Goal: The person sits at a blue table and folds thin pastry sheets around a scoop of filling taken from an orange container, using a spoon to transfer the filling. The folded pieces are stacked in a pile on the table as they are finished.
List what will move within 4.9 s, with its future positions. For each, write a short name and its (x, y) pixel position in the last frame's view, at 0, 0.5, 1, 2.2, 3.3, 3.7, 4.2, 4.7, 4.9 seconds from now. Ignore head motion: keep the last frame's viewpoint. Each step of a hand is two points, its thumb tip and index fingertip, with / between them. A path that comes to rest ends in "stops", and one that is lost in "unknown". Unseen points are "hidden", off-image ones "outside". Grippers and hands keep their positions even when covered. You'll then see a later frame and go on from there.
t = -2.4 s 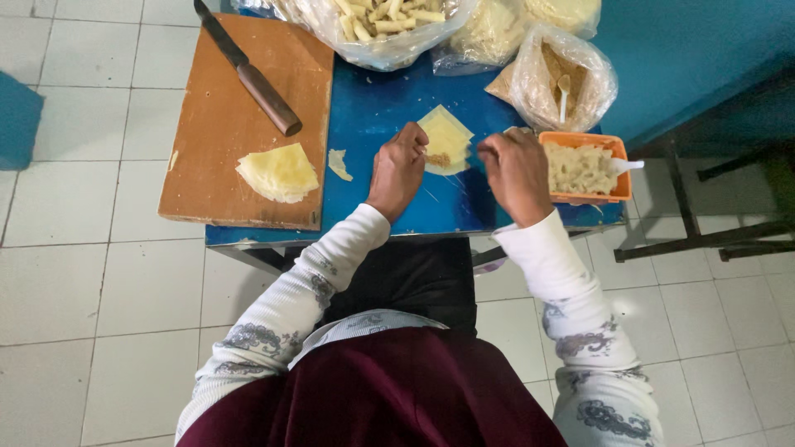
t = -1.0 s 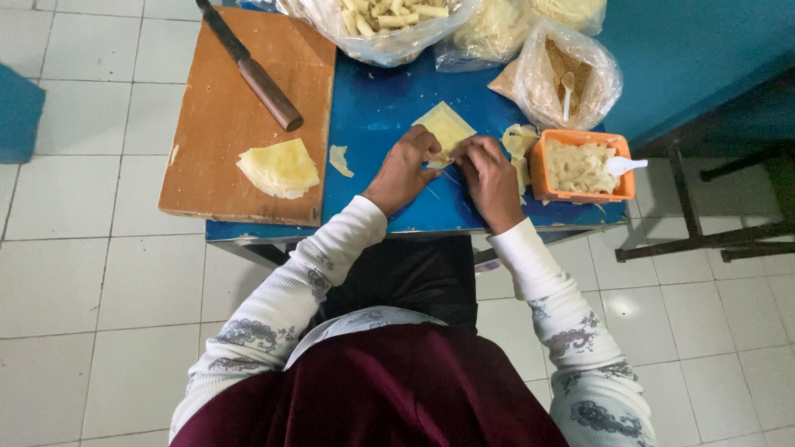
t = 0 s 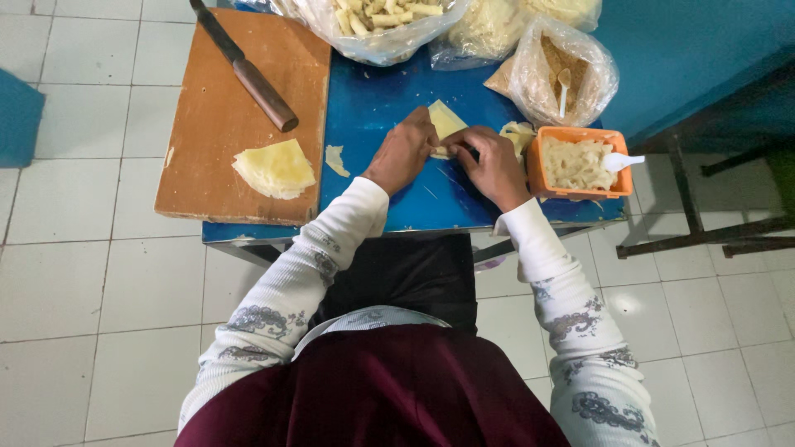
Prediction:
left hand: (431, 147)/(431, 143) (422, 138)/(429, 135) (432, 139)/(432, 138) (420, 144)/(429, 130) (435, 187)/(440, 162) (423, 185)/(416, 181) (426, 151)/(409, 130) stops
right hand: (448, 150)/(448, 140) (443, 145)/(447, 140) (443, 150)/(447, 141) (456, 146)/(446, 124) outside (556, 90)/(575, 95) (567, 80)/(573, 85) (573, 85)/(570, 85) (583, 96)/(579, 91)

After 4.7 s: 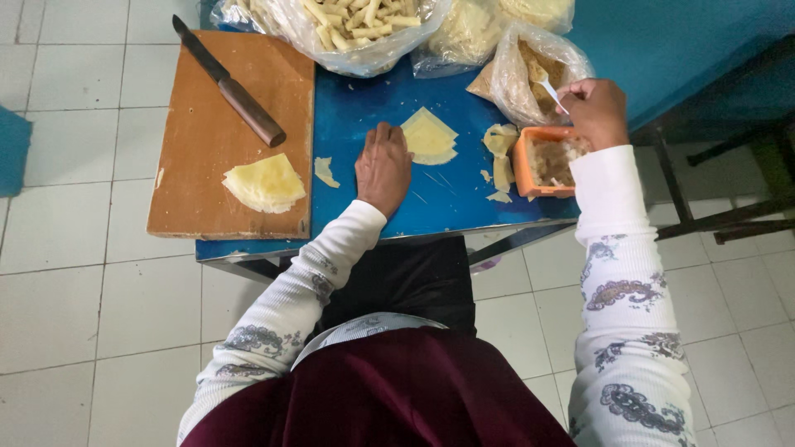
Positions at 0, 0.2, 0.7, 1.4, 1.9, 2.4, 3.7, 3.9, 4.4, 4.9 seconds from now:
small white plastic spoon: (548, 86) (551, 86) (449, 143) (441, 150) (446, 150) (550, 74) (546, 83) stops
left hand: (410, 155)/(399, 137) (411, 158)/(398, 139) (405, 155)/(394, 139) (411, 149)/(404, 136) (417, 149)/(410, 133) (415, 153)/(420, 133) (422, 135)/(422, 141) (418, 126)/(423, 129) (426, 138)/(421, 139) (429, 132)/(423, 129)
right hand: (554, 86)/(550, 85) (564, 96)/(560, 91) (478, 149)/(474, 147) (475, 159)/(472, 152) (481, 162)/(479, 156) (561, 89)/(559, 80) (441, 139)/(438, 133) (435, 136)/(434, 128) (432, 150)/(434, 139) (431, 141)/(431, 131)

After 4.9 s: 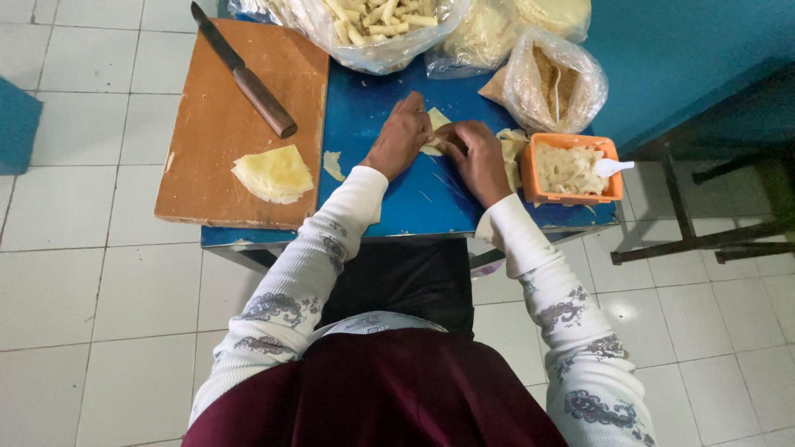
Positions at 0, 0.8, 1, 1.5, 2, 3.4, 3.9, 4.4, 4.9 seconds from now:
small white plastic spoon: (558, 91) (558, 91) (558, 91) (558, 91) (558, 91) (542, 99) (448, 136) stops
thin yellow pastry sheet: (437, 134) (431, 123) (434, 123) (463, 22) hidden hidden hidden hidden hidden
left hand: (438, 133)/(432, 130) (422, 164)/(427, 134) (424, 168)/(426, 138) (425, 164)/(428, 138) (421, 166)/(424, 138) (412, 148)/(402, 128) (407, 139)/(404, 132) (414, 137)/(413, 129) (415, 134)/(415, 123)
right hand: (440, 143)/(440, 133) (450, 125)/(435, 97) (449, 119)/(430, 86) (485, 0)/outside (566, 88)/(570, 90) (560, 114)/(557, 102) (470, 143)/(467, 137) (478, 138)/(475, 139) (475, 135)/(471, 136)

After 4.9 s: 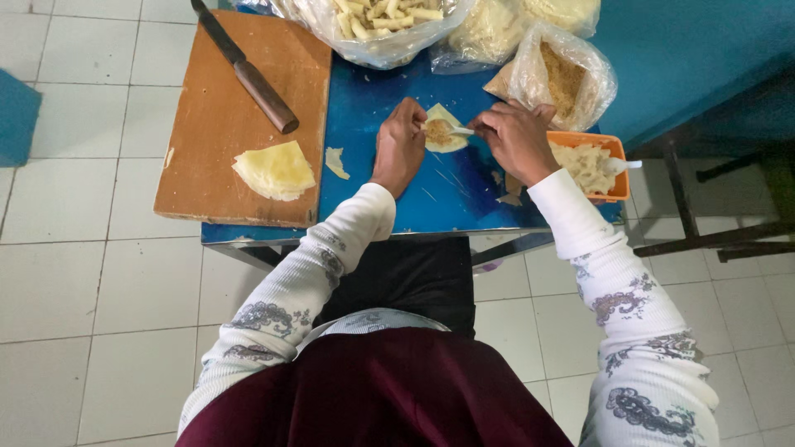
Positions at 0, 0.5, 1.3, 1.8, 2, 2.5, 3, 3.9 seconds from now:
small white plastic spoon: (452, 129) (567, 94) stops
left hand: (418, 130)/(418, 119) (428, 136)/(427, 120) (422, 118)/(429, 113) (421, 128)/(433, 123) (426, 130)/(435, 127) (434, 112)/(441, 112) (434, 135)/(433, 129) (431, 133)/(432, 118)
right hand: (479, 131)/(474, 133) (594, 109)/(591, 105) (453, 173)/(448, 158) (448, 154)/(456, 138) (451, 145)/(453, 138) (444, 127)/(448, 116) (442, 139)/(447, 131) (444, 131)/(446, 124)

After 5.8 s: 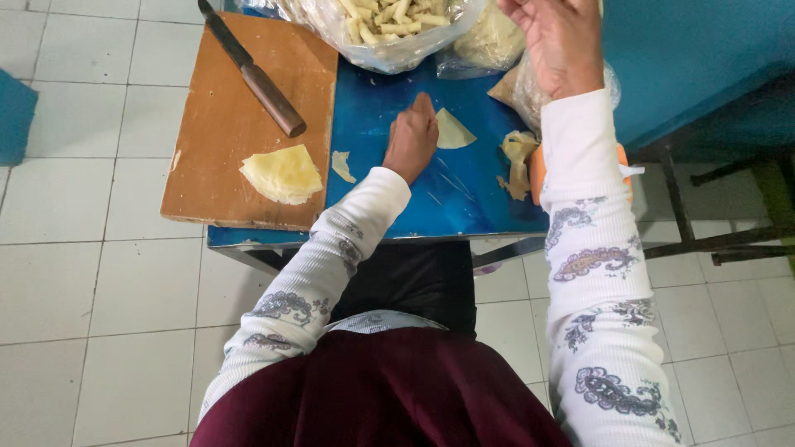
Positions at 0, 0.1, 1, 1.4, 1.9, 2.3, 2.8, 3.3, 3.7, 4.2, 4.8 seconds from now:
small white plastic spoon: hidden hidden (569, 112) (577, 107) (450, 157) (429, 177) (468, 169) (565, 100) stops
thin yellow pastry sheet: (452, 132) (453, 131) (426, 167) (422, 171) (419, 173) (419, 173) (423, 174) (424, 170) (420, 171) stops
left hand: (437, 107)/(431, 104) (438, 109)/(432, 110) (402, 169)/(399, 155) (395, 172)/(393, 150) (391, 177)/(387, 154) (397, 174)/(395, 155) (404, 185)/(402, 159) (405, 182)/(406, 158) (405, 182)/(406, 161) (407, 174)/(408, 174) (414, 186)/(410, 176)

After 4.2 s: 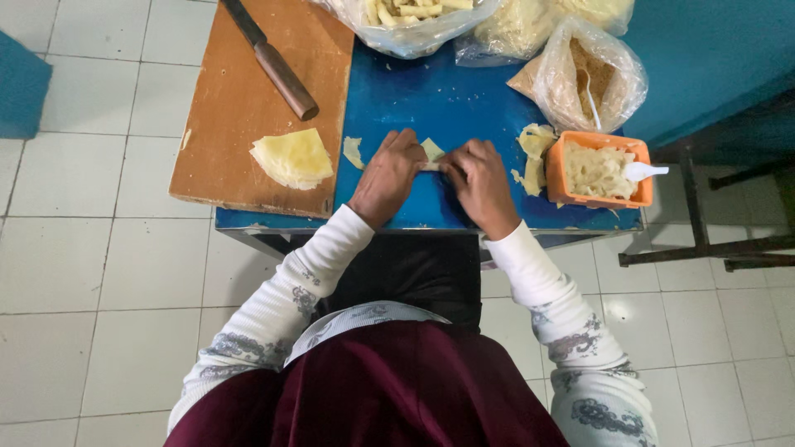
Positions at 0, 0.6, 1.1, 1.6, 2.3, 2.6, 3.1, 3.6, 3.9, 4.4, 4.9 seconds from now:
thin yellow pastry sheet: (431, 158) (429, 164) (430, 160) (428, 156) (428, 133) (429, 132) (433, 132) (433, 185) (446, 197) (442, 199) (431, 193)
left hand: (419, 164)/(420, 164) (425, 176)/(422, 166) (423, 161)/(420, 160) (423, 161)/(422, 156) (295, 158)/(266, 127) (278, 165)/(248, 141) (289, 155)/(261, 125) (424, 185)/(428, 177) (440, 194)/(443, 190) (435, 198)/(438, 191) (431, 197)/(431, 189)
right hand: (443, 165)/(443, 160) (434, 175)/(438, 164) (435, 165)/(433, 156) (443, 171)/(434, 153) (459, 147)/(427, 103) (434, 146)/(426, 99) (440, 128)/(433, 103) (486, 181)/(487, 161) (573, 214)/(587, 194) (578, 209)/(592, 203) (455, 212)/(442, 184)

